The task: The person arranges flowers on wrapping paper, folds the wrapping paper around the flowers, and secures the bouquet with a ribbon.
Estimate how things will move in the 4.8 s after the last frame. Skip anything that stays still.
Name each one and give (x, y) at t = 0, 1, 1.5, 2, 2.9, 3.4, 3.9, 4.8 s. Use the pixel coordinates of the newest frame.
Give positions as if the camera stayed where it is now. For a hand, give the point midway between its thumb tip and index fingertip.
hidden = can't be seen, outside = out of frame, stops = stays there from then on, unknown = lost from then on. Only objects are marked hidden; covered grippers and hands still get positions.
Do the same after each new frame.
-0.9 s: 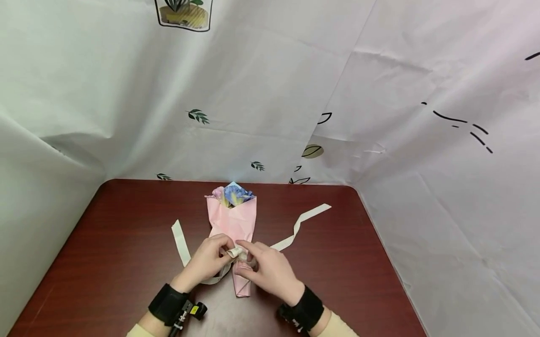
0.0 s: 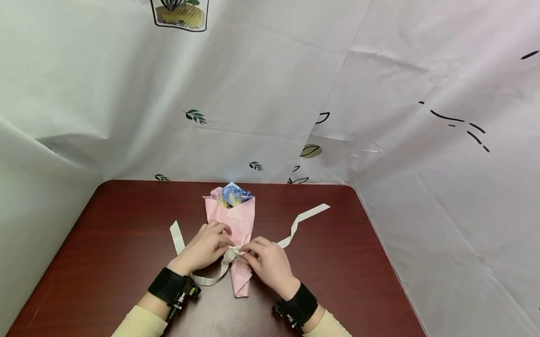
left hand: (230, 250) (218, 241) (218, 241) (214, 242) (209, 244) (200, 254) (199, 249) (184, 256)
right hand: (241, 256) (267, 241) (263, 246) (275, 241) (288, 240) (289, 240) (284, 244) (294, 239)

